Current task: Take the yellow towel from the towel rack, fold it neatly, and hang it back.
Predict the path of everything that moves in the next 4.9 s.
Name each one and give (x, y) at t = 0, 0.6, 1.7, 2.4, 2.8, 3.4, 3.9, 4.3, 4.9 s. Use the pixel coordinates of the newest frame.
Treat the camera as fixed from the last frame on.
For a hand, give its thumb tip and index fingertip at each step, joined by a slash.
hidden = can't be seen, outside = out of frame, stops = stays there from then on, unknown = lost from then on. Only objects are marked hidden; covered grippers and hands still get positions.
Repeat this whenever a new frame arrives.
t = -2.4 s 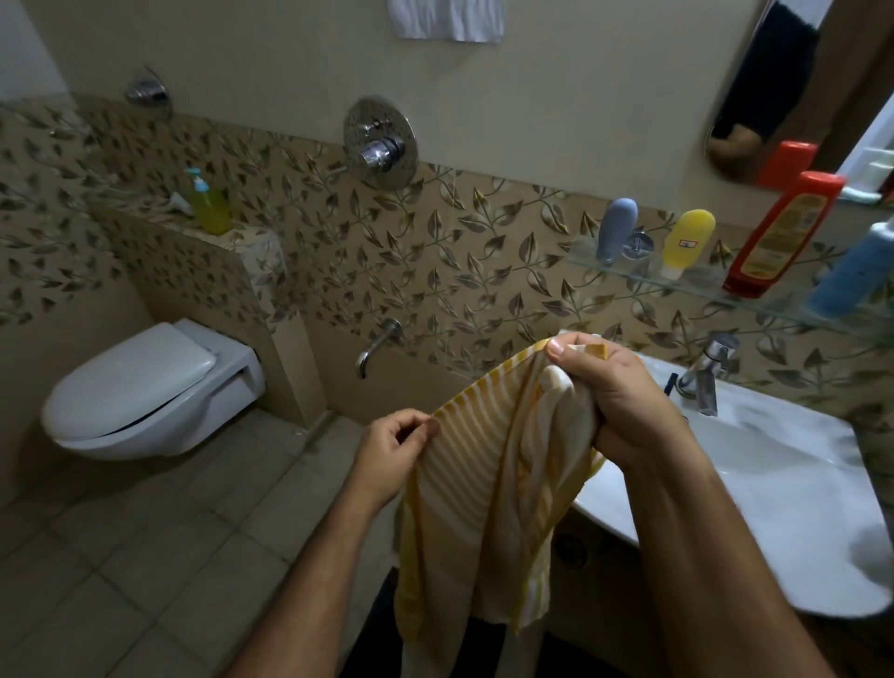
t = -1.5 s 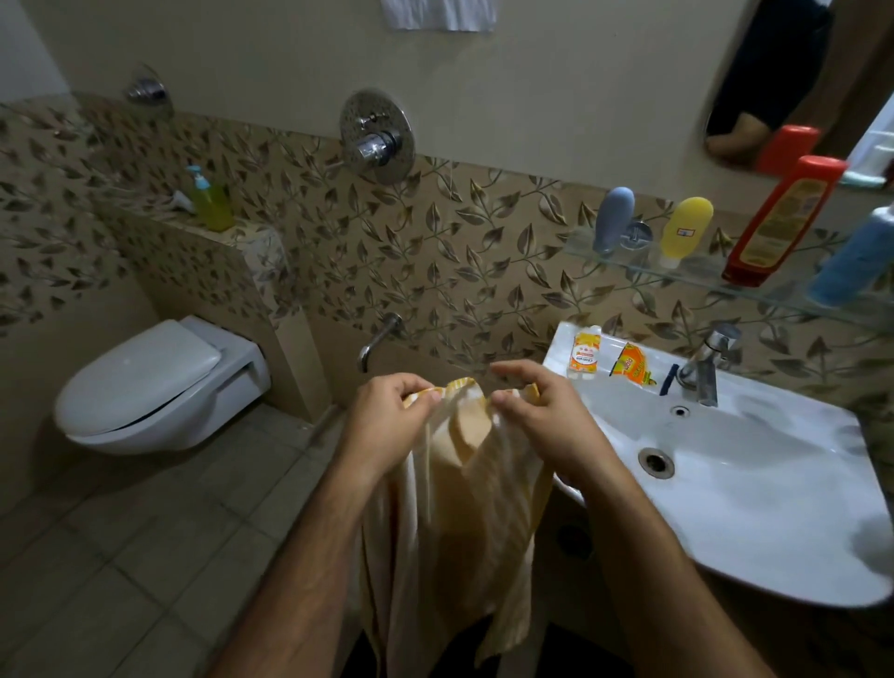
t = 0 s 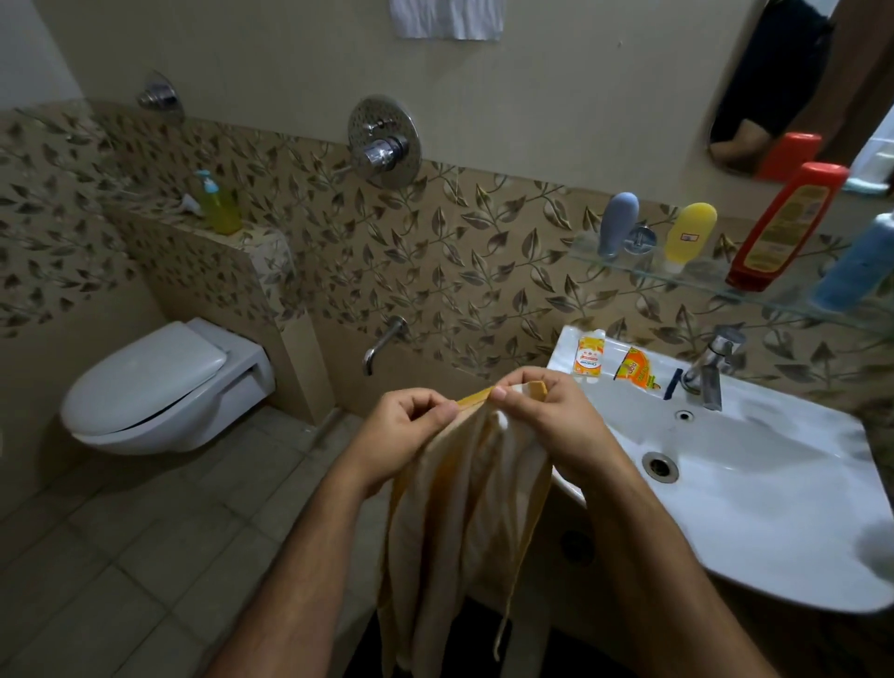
yellow and white striped towel: (458, 510) (488, 510) (460, 533) (491, 497) (468, 503) (460, 515) (467, 507) stops
left hand: (459, 408)/(462, 420) (432, 421)/(440, 435) (426, 426)/(433, 426) (414, 412)/(422, 422) (460, 394)/(455, 408) (431, 428)/(429, 438) (458, 388)/(462, 394) (467, 398)/(458, 408) (461, 380)/(462, 381)
right hand: (490, 390)/(492, 400) (544, 358)/(545, 366) (475, 400)/(480, 410) (543, 372)/(543, 380) (483, 414)/(481, 380) (507, 387)/(510, 393) (500, 394)/(500, 362) (501, 382)/(504, 387) (508, 388)/(505, 371)

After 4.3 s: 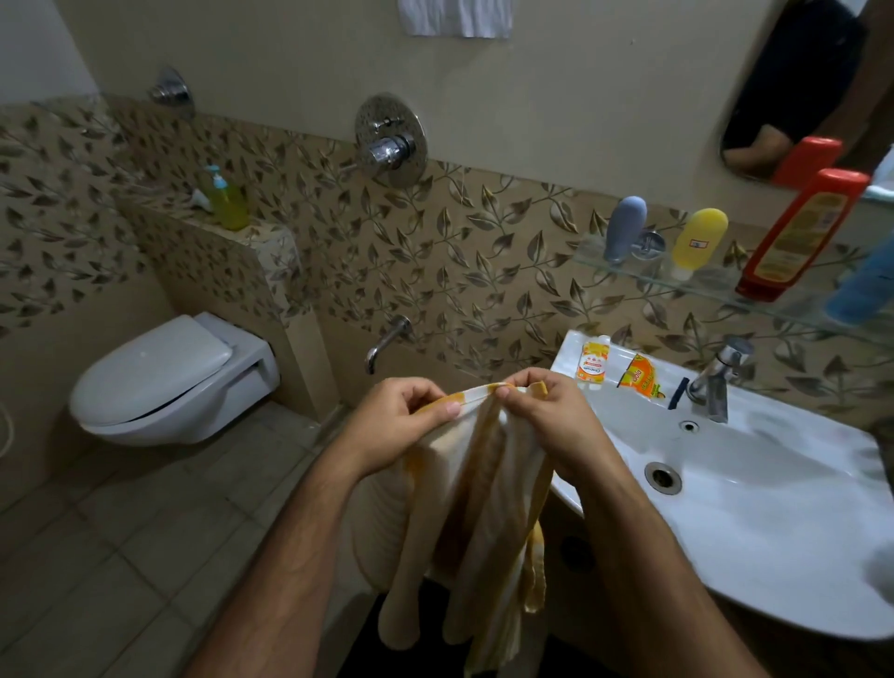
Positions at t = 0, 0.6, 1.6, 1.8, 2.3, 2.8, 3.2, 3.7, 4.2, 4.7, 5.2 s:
yellow and white striped towel: (454, 510) (456, 516) (456, 528) (455, 529) (464, 530) (501, 520) (528, 527) (555, 510) (526, 507) (441, 491) (418, 523)
left hand: (459, 405)/(451, 414) (453, 387)/(455, 388) (474, 403)/(473, 407) (467, 409)/(466, 412) (478, 406)/(477, 408) (466, 404)/(463, 409) (518, 411)/(511, 408) (498, 390)/(493, 395) (490, 370)/(492, 374) (440, 365)/(448, 370) (415, 379)/(430, 378)
right hand: (496, 390)/(498, 395) (502, 396)/(500, 378) (469, 406)/(466, 391) (478, 408)/(485, 416) (477, 415)/(473, 386) (521, 399)/(530, 405) (524, 411)/(531, 415) (548, 389)/(549, 393) (519, 397)/(505, 381) (466, 390)/(466, 398) (419, 383)/(431, 405)

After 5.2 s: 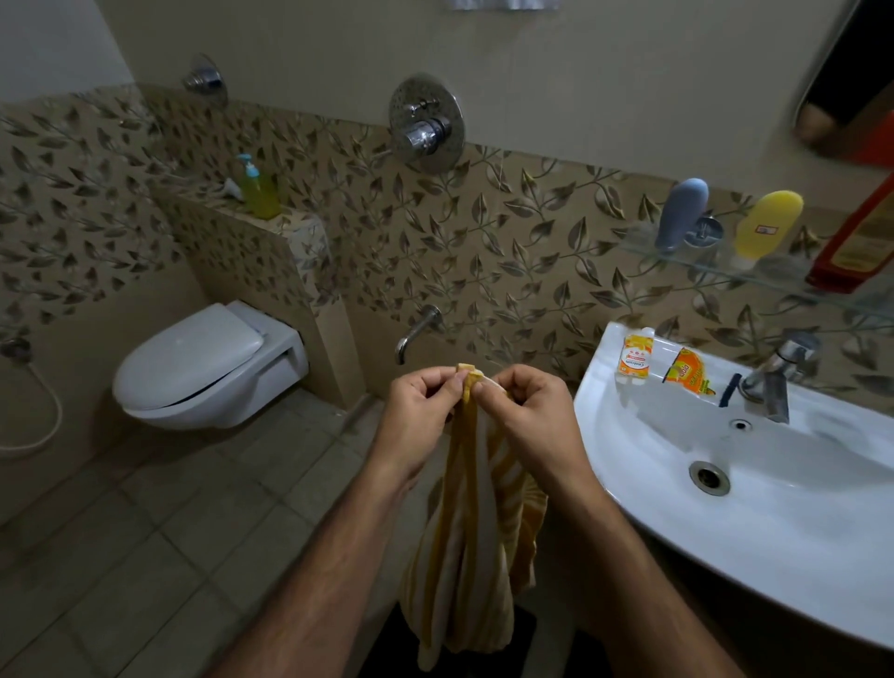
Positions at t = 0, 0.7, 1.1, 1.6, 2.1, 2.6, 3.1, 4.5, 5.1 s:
yellow and white striped towel: (472, 524) (478, 530) (449, 505) (431, 485) (455, 501) (445, 504) (433, 509) (453, 468) (464, 507)
left hand: (466, 374)/(483, 373) (461, 367)/(469, 382) (464, 341)/(461, 348) (422, 296)/(422, 305) (360, 334)/(368, 341) (369, 342)/(373, 341) (443, 393)/(452, 348) (414, 289)/(424, 284) (378, 377)/(386, 376)
right hand: (472, 378)/(484, 402) (461, 421)/(480, 390) (477, 424)/(468, 418) (478, 431)/(464, 432) (492, 382)/(501, 412) (501, 364)/(510, 387) (463, 375)/(479, 398) (524, 423)/(517, 420) (529, 378)/(520, 391)

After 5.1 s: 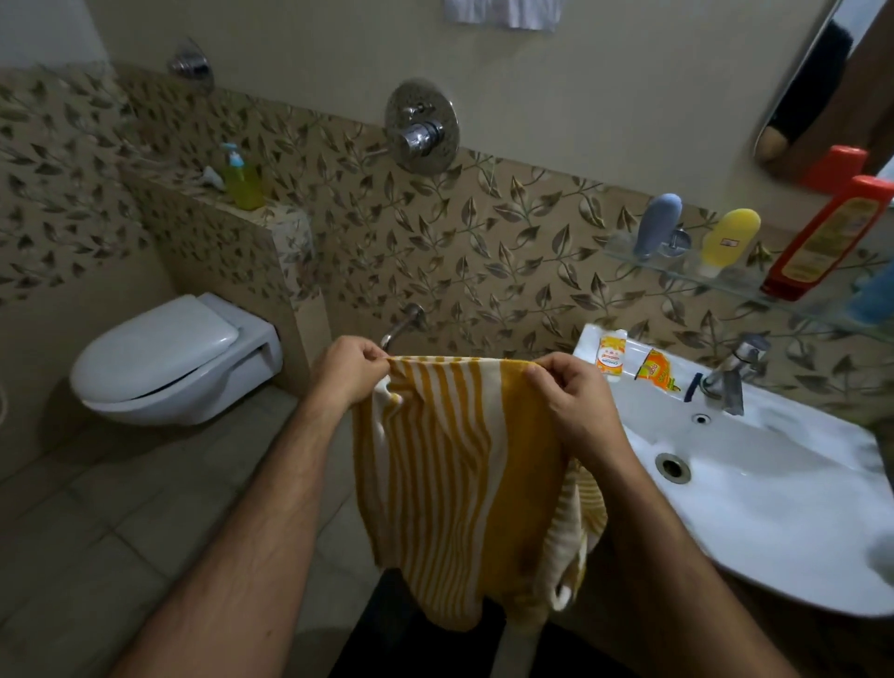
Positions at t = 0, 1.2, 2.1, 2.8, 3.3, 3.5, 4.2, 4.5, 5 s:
yellow and white striped towel: (468, 482) (461, 391) (494, 468) (492, 435) (491, 419) (474, 430) (477, 440) (488, 439) (482, 446)
left hand: (385, 362)/(391, 362) (289, 271)/(284, 271) (469, 348)/(474, 294) (467, 290)/(476, 284) (450, 264)/(459, 258) (458, 278)/(466, 272) (428, 280)/(430, 278) (427, 278)/(427, 277) (407, 290)/(409, 288)
right hand: (532, 363)/(523, 375) (564, 323)/(564, 342) (482, 328)/(488, 340) (551, 374)/(550, 367) (527, 347)/(511, 364) (497, 347)/(500, 349) (496, 373)/(491, 388) (508, 379)/(499, 399) (524, 390)/(535, 401)

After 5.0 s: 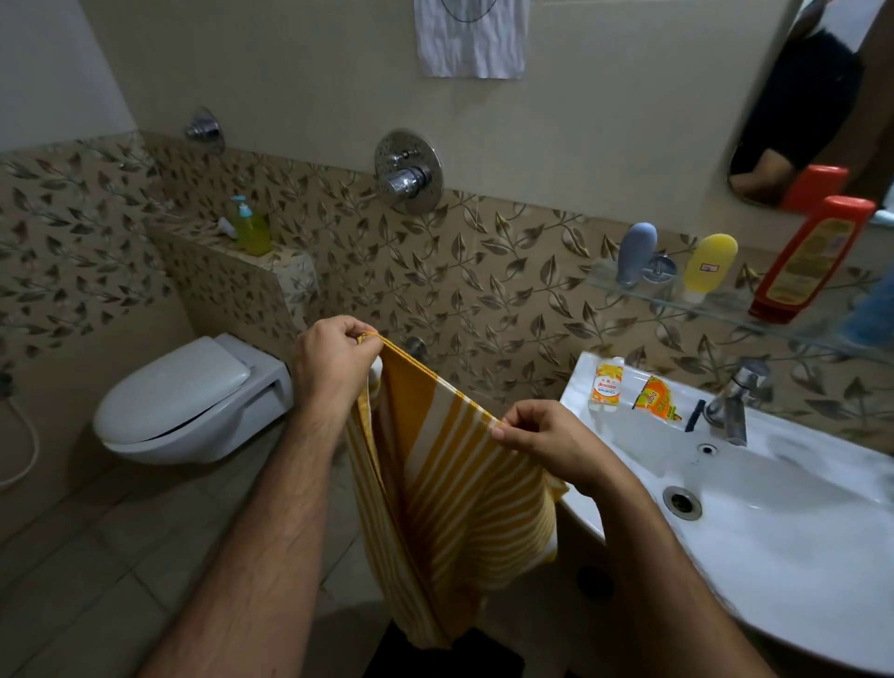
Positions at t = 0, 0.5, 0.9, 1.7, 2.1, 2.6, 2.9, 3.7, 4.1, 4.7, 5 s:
yellow and white striped towel: (444, 489) (479, 518) (482, 530) (461, 495) (447, 464) (431, 454) (437, 465) (500, 529) (479, 514) (477, 501) (490, 495)
left hand: (369, 335)/(373, 332) (396, 408)/(378, 379) (466, 420)/(483, 391) (448, 365)/(459, 361) (404, 339)/(414, 333) (378, 326)/(385, 318) (364, 330)/(369, 325) (483, 413)/(492, 364) (496, 412)/(498, 414) (487, 393)/(491, 396) (481, 381)/(485, 370)
right hand: (487, 430)/(499, 441) (501, 387)/(501, 398) (471, 416)/(476, 421) (466, 463)/(456, 446) (497, 458)/(501, 441) (524, 443)/(528, 430) (536, 414)/(538, 414) (495, 409)/(495, 412) (541, 400)/(533, 389) (525, 418)/(534, 409) (547, 381)/(541, 384)

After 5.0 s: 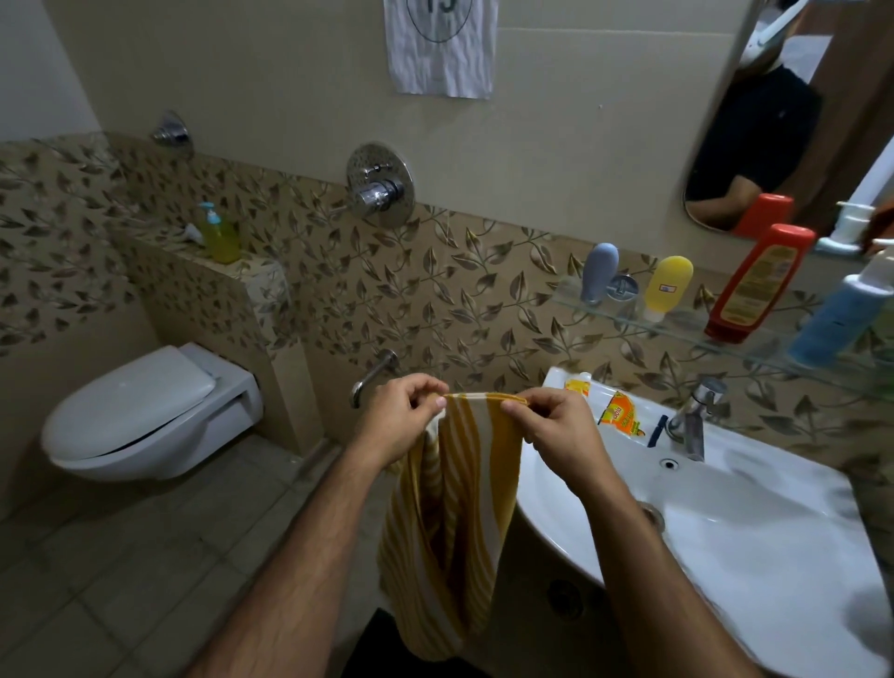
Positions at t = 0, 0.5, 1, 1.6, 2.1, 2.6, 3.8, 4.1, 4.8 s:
yellow and white striped towel: (447, 517) (451, 547) (420, 532) (439, 540) (436, 535) (426, 512) (379, 467) (379, 494) (379, 452)
left hand: (441, 399)/(446, 388) (398, 403)/(394, 405) (426, 399)/(426, 399) (428, 403)/(426, 408) (432, 400)/(439, 406) (413, 372)/(422, 372) (302, 312)/(314, 314) (250, 367)/(258, 362) (218, 316)/(227, 314)
right hand: (505, 400)/(499, 403) (496, 419)/(474, 397) (452, 430)/(460, 433) (428, 422)/(432, 416) (433, 407)/(441, 407) (433, 432)/(446, 414) (487, 478)/(482, 498) (534, 433)/(525, 439) (512, 348)/(511, 350)

